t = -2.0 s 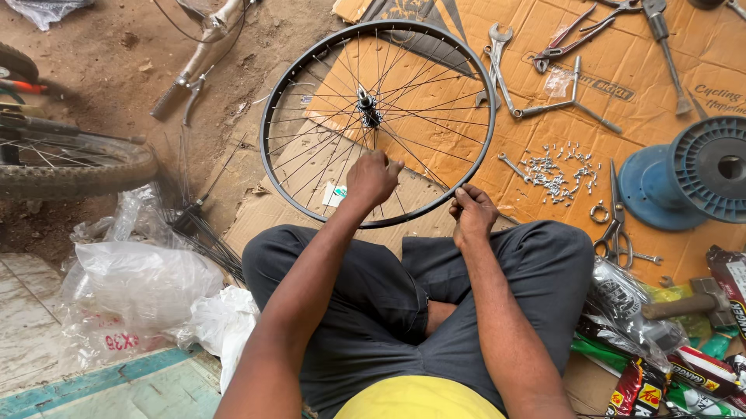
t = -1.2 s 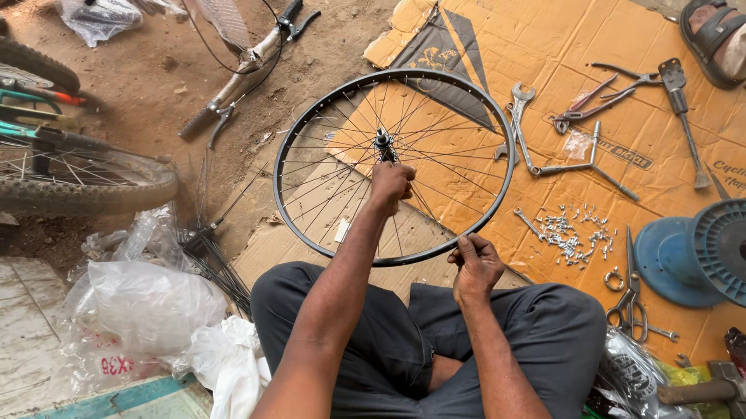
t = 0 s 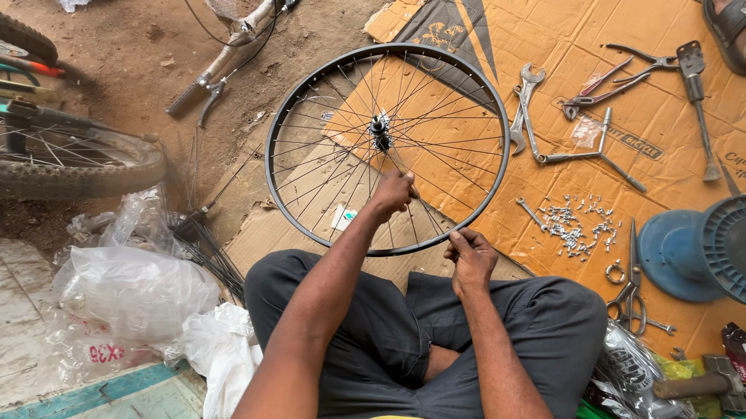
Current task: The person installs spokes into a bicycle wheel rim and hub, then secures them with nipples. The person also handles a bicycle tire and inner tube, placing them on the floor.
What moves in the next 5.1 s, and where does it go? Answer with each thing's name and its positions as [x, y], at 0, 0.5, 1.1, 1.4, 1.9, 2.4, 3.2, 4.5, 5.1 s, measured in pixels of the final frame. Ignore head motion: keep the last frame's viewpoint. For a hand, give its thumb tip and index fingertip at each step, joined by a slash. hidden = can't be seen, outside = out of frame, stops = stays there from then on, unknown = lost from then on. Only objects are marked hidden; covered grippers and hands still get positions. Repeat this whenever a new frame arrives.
left hand: [413, 175]/[414, 182] [434, 233]/[427, 226] [447, 222]/[438, 217] [446, 221]/[437, 218] [447, 219]/[438, 218] [449, 222]/[437, 222] [450, 235]/[444, 237] [455, 231]/[447, 238] [455, 229]/[444, 235]
right hand: [455, 234]/[457, 232] [456, 240]/[457, 236] [449, 241]/[454, 238] [445, 241]/[448, 240] [449, 242]/[454, 237] [442, 244]/[445, 241] [448, 245]/[450, 242] stops

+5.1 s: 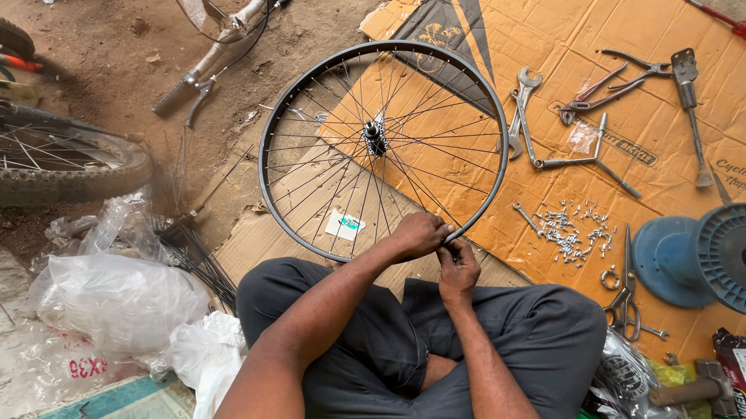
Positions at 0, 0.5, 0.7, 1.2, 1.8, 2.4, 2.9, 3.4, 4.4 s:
left hand: [448, 231]/[438, 238] [447, 234]/[439, 236] [446, 228]/[435, 235] [446, 232]/[439, 236] [449, 231]/[437, 236] [447, 233]/[440, 235] [445, 235]/[432, 239] [452, 226]/[447, 223] [453, 223]/[449, 232]
right hand: [441, 247]/[444, 243] [441, 246]/[445, 246] [438, 247]/[444, 248] [441, 245]/[442, 242] [496, 243]/[496, 233] [493, 237]/[491, 230] [474, 234]/[476, 231] [456, 239]/[457, 237] [451, 241]/[455, 240]

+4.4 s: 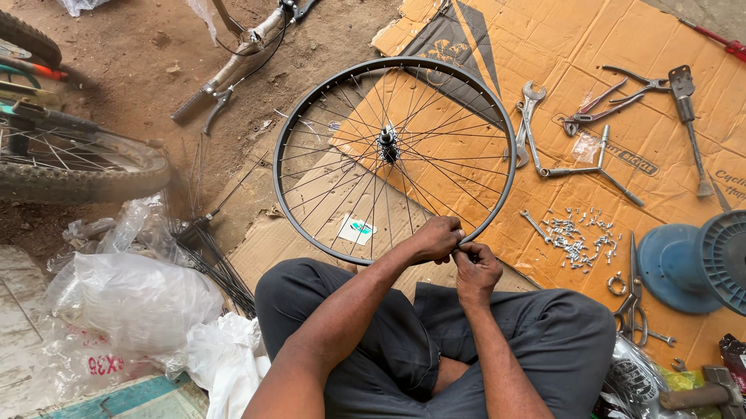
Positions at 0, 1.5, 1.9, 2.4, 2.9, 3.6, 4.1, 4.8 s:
left hand: [462, 231]/[457, 240] [462, 231]/[452, 237] [465, 237]/[456, 242] [464, 235]/[454, 240] [467, 239]/[460, 242] [468, 237]/[459, 244] [463, 233]/[452, 245] [389, 176]/[369, 171]
right hand: [459, 249]/[463, 248] [455, 250]/[459, 245] [457, 250]/[460, 247] [457, 251]/[461, 248] [456, 252]/[462, 250] [453, 251]/[461, 251] [453, 251]/[459, 252] [482, 237]/[480, 240]

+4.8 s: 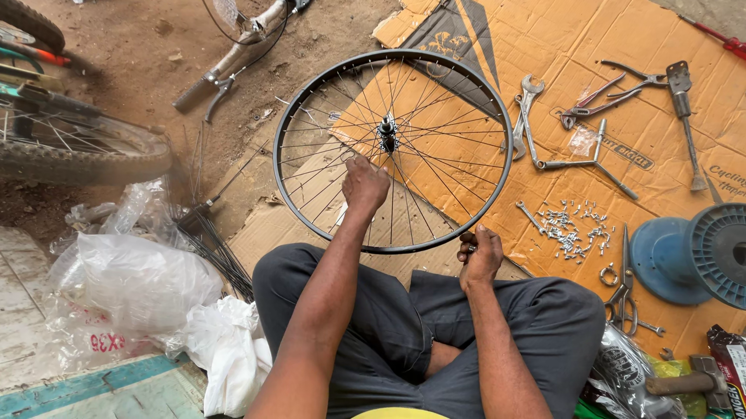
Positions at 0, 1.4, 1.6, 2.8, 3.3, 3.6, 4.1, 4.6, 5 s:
spoked bicycle wheel: [392, 149] [94, 148] [94, 136] [70, 137] stops
bare black bicycle rim: hidden hidden hidden outside outside outside outside outside [653, 298]
left hand: [386, 168]/[367, 163] [85, 247]/[107, 261] [52, 192]/[58, 199] [615, 325]/[603, 322] outside outside outside outside [627, 350]/[600, 269]
right hand: [479, 230]/[477, 232] [471, 230]/[471, 231] [458, 234]/[459, 235] [632, 262]/[635, 259] outside outside outside outside [492, 394]/[521, 373]

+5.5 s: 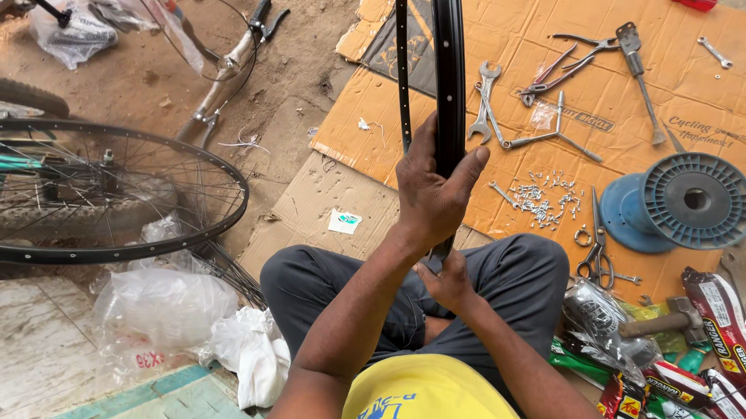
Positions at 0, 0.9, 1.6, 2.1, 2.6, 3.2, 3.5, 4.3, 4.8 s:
bare black bicycle rim: [431, 105] [419, 105] [410, 105] [417, 107] [415, 119] [353, 123] [389, 139] [396, 134] [406, 138]
left hand: [484, 146]/[453, 110] [467, 117]/[456, 105] [446, 123]/[439, 110] [464, 121]/[454, 103] [452, 148]/[442, 137] [228, 151]/[227, 169] [225, 143]/[221, 142] [242, 85]/[232, 108] [243, 111]/[253, 128]
right hand: [417, 265]/[423, 250] [411, 244]/[418, 232] [405, 247]/[411, 238] [421, 262]/[424, 244] [526, 147]/[501, 156] [493, 175]/[497, 178] [468, 167]/[472, 162] [481, 161]/[482, 163] [471, 171]/[472, 171]

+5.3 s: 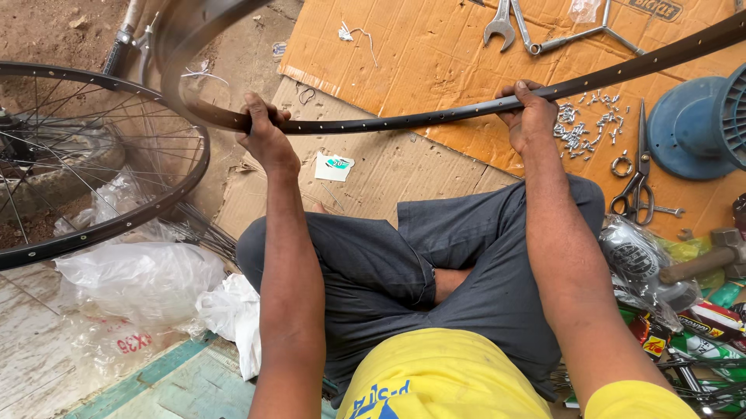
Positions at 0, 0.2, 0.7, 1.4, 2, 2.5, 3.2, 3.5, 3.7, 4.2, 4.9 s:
bare black bicycle rim: [443, 29] [445, 26] [379, 36] [357, 47] [379, 31] [379, 31] [373, 45] [377, 37] [370, 41] [405, 64] [405, 64]
black hub with loose spokes: [198, 229] [198, 229] [198, 229] [198, 229] [198, 229] [198, 229] [215, 176] [219, 186] [200, 217] [312, 144] [423, 72]
left hand: [245, 88]/[264, 107] [245, 87]/[267, 107] [222, 83]/[233, 107] [253, 120]/[247, 125] [224, 243]/[221, 232] [242, 232]/[241, 221] [266, 171]/[259, 177] [251, 176]/[239, 184] [203, 174]/[198, 181] unknown
right hand: [521, 83]/[521, 84] [516, 85]/[513, 89] [487, 105]/[488, 107] [519, 83]/[518, 73] [501, 79]/[503, 72] [500, 93]/[501, 93] [393, 162]/[393, 155] [396, 160]/[396, 153] [400, 166]/[400, 157] [523, 189]/[434, 142] [478, 139]/[483, 118]

